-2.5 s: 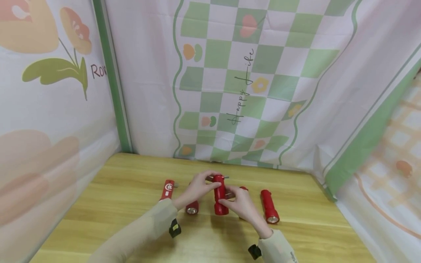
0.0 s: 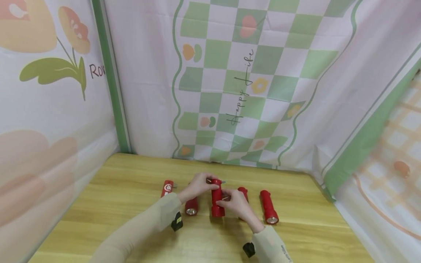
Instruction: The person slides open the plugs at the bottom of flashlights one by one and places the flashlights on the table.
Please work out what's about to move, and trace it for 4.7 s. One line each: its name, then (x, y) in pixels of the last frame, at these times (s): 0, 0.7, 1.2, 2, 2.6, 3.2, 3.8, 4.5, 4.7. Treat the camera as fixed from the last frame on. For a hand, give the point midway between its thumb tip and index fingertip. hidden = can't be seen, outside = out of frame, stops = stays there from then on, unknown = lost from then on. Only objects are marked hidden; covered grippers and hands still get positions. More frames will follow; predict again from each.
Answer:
right hand: (226, 197) (225, 198) (225, 197) (226, 196) (226, 196) (226, 197) (226, 197) (230, 195) (234, 193)

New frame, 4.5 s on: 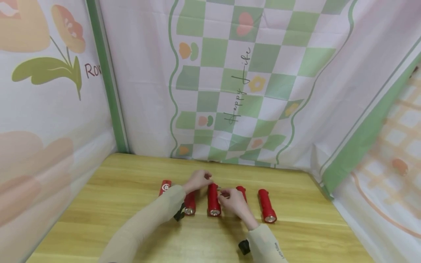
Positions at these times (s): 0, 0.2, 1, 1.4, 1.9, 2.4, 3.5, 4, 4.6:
left hand: (221, 179) (223, 176) (235, 177) (242, 181) (248, 184) (251, 187) (251, 193) stops
right hand: (228, 194) (232, 193) (242, 191) (247, 192) (252, 192) (255, 194) (254, 198) stops

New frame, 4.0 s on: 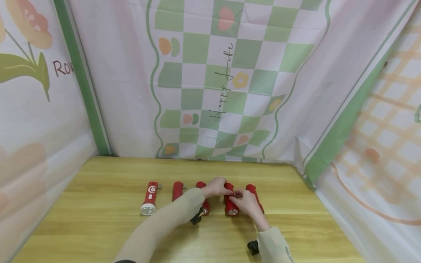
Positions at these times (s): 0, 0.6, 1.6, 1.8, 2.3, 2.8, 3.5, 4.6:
red flashlight: (230, 199) (231, 199) (229, 197) (228, 196) (227, 194) (224, 193) (222, 194) (220, 195)
left hand: (238, 191) (239, 192) (238, 189) (237, 188) (236, 182) (234, 181) (231, 180) (228, 180)
right hand: (241, 195) (240, 195) (239, 193) (238, 192) (237, 189) (234, 188) (233, 189) (229, 190)

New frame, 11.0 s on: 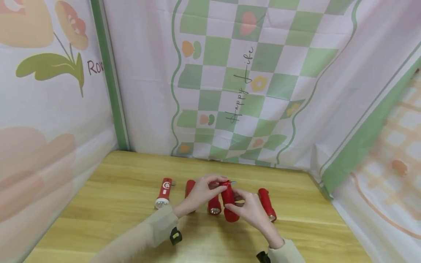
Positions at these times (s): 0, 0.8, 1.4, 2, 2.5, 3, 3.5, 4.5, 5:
red flashlight: (228, 200) (232, 198) (234, 197) (235, 196) (235, 196) (237, 195) (237, 195) (238, 197) (238, 198)
left hand: (236, 184) (241, 181) (243, 181) (245, 180) (245, 179) (247, 178) (247, 178) (247, 183) (247, 188)
right hand: (235, 198) (239, 196) (241, 195) (242, 194) (243, 194) (244, 193) (245, 192) (247, 194) (247, 196)

